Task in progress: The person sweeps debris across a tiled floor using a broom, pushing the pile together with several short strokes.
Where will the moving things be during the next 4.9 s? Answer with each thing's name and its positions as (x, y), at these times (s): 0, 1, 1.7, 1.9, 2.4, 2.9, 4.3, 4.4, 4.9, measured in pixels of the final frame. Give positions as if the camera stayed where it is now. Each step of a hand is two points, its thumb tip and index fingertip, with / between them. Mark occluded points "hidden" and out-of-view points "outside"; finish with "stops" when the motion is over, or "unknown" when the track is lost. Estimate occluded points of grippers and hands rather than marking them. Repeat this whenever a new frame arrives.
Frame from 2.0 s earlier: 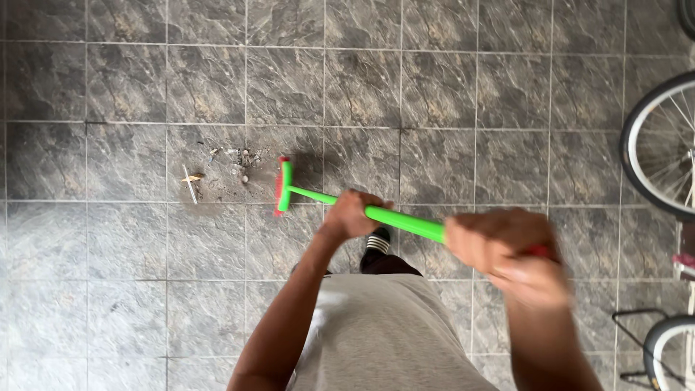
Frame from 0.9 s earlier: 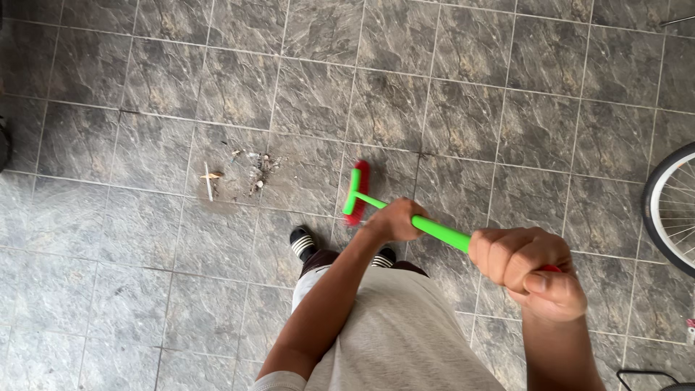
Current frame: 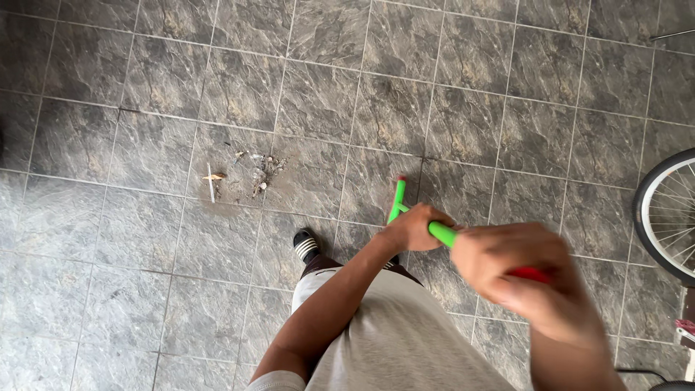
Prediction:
green broom with red bristles: (437, 229) (367, 218) (408, 188) (379, 178) (305, 170) (269, 180) (309, 196) (321, 194) (336, 184)
small pile of dirt and litter: (249, 174) (247, 171) (235, 166) (235, 166) (235, 166) (215, 170) (239, 177) stops
left hand: (459, 232)/(451, 235) (381, 216)/(380, 216) (440, 196)/(441, 193) (411, 179)/(399, 186) (343, 167)/(332, 179) (314, 172)/(302, 188) (364, 194)/(354, 210) (376, 194)/(365, 210) (376, 185)/(363, 199)
right hand: (501, 288)/(510, 302) (470, 284)/(468, 286) (400, 230)/(424, 238) (379, 223)/(402, 227) (325, 219)/(337, 221) (319, 225)/(339, 225) (320, 254)/(348, 279) (315, 242)/(344, 268) (362, 236)/(371, 244)

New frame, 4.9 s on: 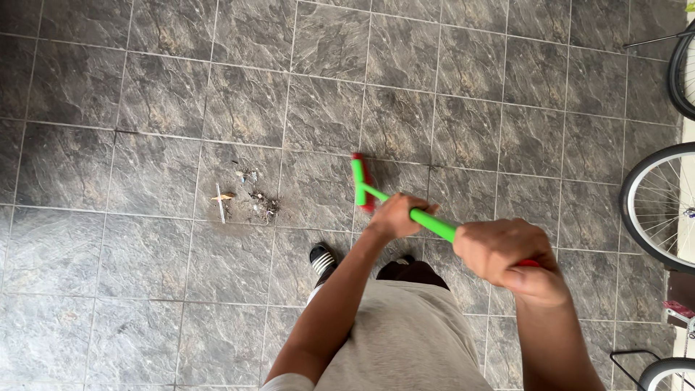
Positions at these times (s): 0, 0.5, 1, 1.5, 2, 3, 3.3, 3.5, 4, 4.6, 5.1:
green broom with red bristles: (418, 216) (459, 197) (556, 189) (499, 179) (549, 146) (399, 78) (338, 86) (314, 81) (260, 77) (143, 26) (125, 29)
small pile of dirt and litter: (249, 198) (249, 198) (249, 198) (249, 198) (249, 198) (249, 198) (249, 198) (207, 135) (238, 189) stops
left hand: (436, 209)/(421, 223) (461, 188)/(446, 205) (556, 198)/(537, 205) (477, 191)/(482, 187) (527, 151)/(519, 161) (411, 91)/(406, 101) (355, 91)/(350, 106) (332, 83)/(331, 96) (291, 68)/(290, 94) (173, 25)/(185, 44) (148, 35)/(157, 55)
right hand: (512, 281)/(511, 286) (675, 266)/(659, 275) (637, 236)/(650, 236) (671, 199)/(659, 207) outside (514, 34)/(511, 47) (443, 25)/(448, 38) (419, 14)/(431, 12) (303, 78)/(318, 61) (171, 16)/outside (140, 0)/outside

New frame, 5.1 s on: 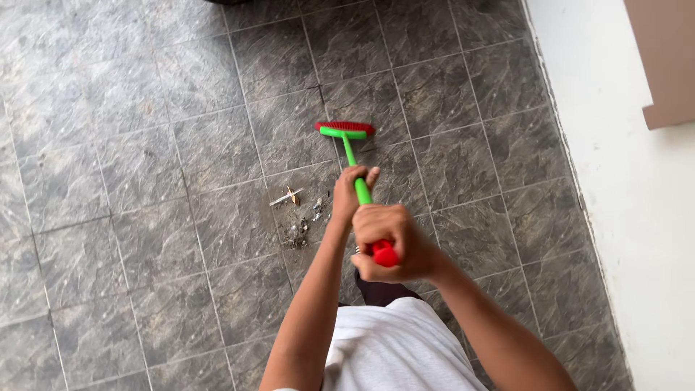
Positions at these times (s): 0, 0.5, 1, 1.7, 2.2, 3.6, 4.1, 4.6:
green broom with red bristles: (361, 186) (399, 196) (373, 162) (363, 206) (263, 228) (259, 275) (288, 304) (255, 325)
small pile of dirt and litter: (301, 215) (301, 216) (293, 224) (293, 224) (293, 224) (293, 224) (270, 251) (261, 262)
left hand: (378, 170)/(367, 174) (418, 177)/(405, 196) (388, 145)/(371, 158) (397, 193)/(376, 197) (286, 207)/(278, 212) (288, 241)/(282, 255) (316, 258)/(317, 277) (272, 288)/(275, 301)
right hand: (364, 258)/(382, 251) (479, 253)/(502, 253) (389, 206)/(413, 207) (463, 291)/(475, 304) (298, 278)/(323, 287) (276, 321)/(286, 332) (355, 377)/(393, 381) (286, 298)/(305, 321)

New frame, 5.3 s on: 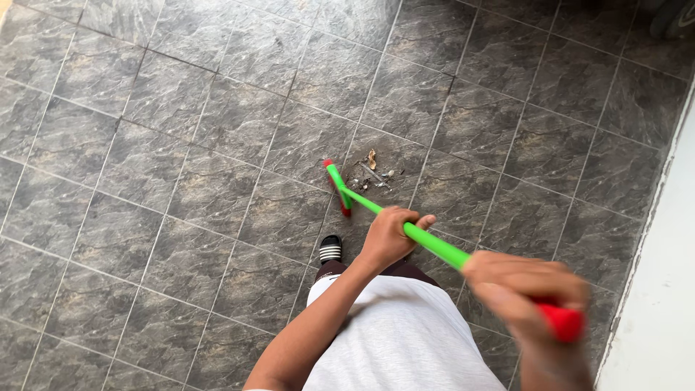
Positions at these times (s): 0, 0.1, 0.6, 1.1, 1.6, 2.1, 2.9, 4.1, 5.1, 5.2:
green broom with red bristles: (412, 230) (407, 231) (311, 226) (374, 243) (335, 240) (415, 234) (394, 267) (447, 267) (493, 255) (474, 255)
small pile of dirt and litter: (369, 174) (359, 178) (359, 178) (336, 181) (370, 176) stops
left hand: (435, 220)/(414, 234) (431, 220)/(408, 235) (330, 214)/(322, 227) (405, 232)/(392, 240) (356, 224)/(349, 236) (426, 217)/(415, 229) (393, 247)/(385, 257) (441, 241)/(430, 250) (485, 228)/(474, 249) (465, 229)/(455, 244)
right hand: (495, 288)/(497, 308) (528, 295)/(546, 325) (366, 223)/(366, 248) (445, 304)/(445, 335) (432, 241)/(421, 261) (511, 261)/(518, 296) (496, 225)/(496, 265) (604, 234)/(583, 269) outside/(694, 279) (671, 205)/(630, 252)

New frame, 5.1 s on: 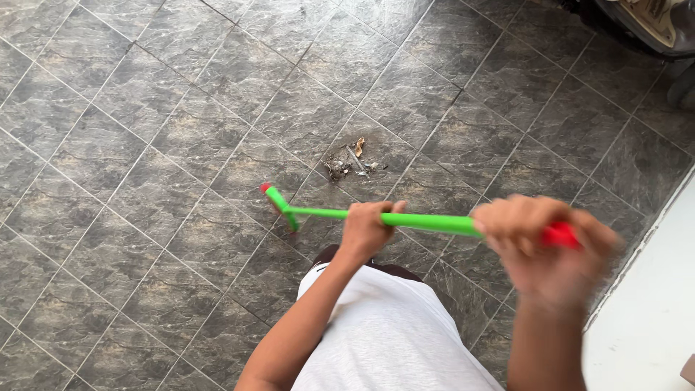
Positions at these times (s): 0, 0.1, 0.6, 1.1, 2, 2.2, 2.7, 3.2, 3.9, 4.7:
green broom with red bristles: (388, 218) (375, 218) (395, 210) (421, 202) (435, 211) (418, 201) (412, 209) (394, 195) (367, 220) (386, 211)
left hand: (404, 204)/(392, 225) (388, 203)/(379, 219) (415, 203)/(414, 210) (448, 196)/(424, 216) (455, 197)/(440, 218) (438, 185)/(426, 206) (433, 202)/(421, 212) (411, 179)/(407, 181) (383, 205)/(377, 220) (397, 209)/(393, 208)
right hand: (586, 214)/(536, 260) (535, 183)/(495, 228) (505, 189)/(504, 230) (615, 213)/(602, 243) (637, 200)/(629, 242) (561, 211)/(562, 243) (638, 163)/(598, 219) (495, 194)/(496, 232) (490, 143)/(481, 194) (560, 170)/(535, 218)

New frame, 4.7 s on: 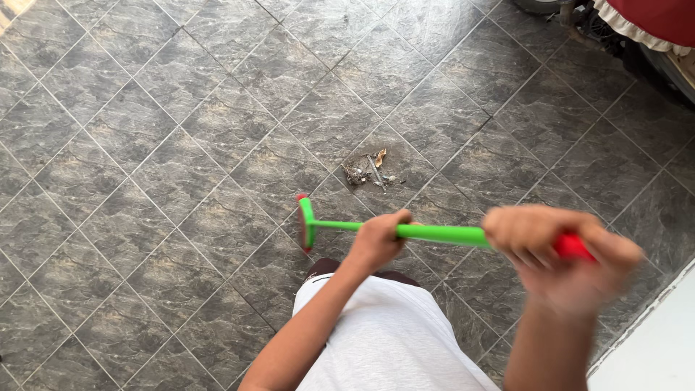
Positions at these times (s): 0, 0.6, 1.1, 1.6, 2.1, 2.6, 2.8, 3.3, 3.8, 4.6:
green broom with red bristles: (404, 230) (377, 221) (406, 237) (384, 237) (429, 237) (356, 217) (318, 208) (350, 172) (343, 120) (370, 187)
left hand: (414, 229)/(409, 227) (391, 211)/(387, 214) (420, 225)/(411, 232) (397, 225)/(395, 232) (445, 226)/(440, 231) (372, 209)/(363, 218) (335, 205)/(326, 208) (380, 188)/(374, 190) (367, 142)/(359, 135) (391, 209)/(375, 209)
right hand: (589, 222)/(557, 264) (458, 228)/(459, 264) (591, 258)/(565, 296) (457, 220)/(471, 252) (540, 302)/(547, 309) (478, 220)/(474, 250) (386, 212)/(381, 226) (357, 215)/(361, 229) (358, 169)/(349, 174) (357, 269)/(360, 262)

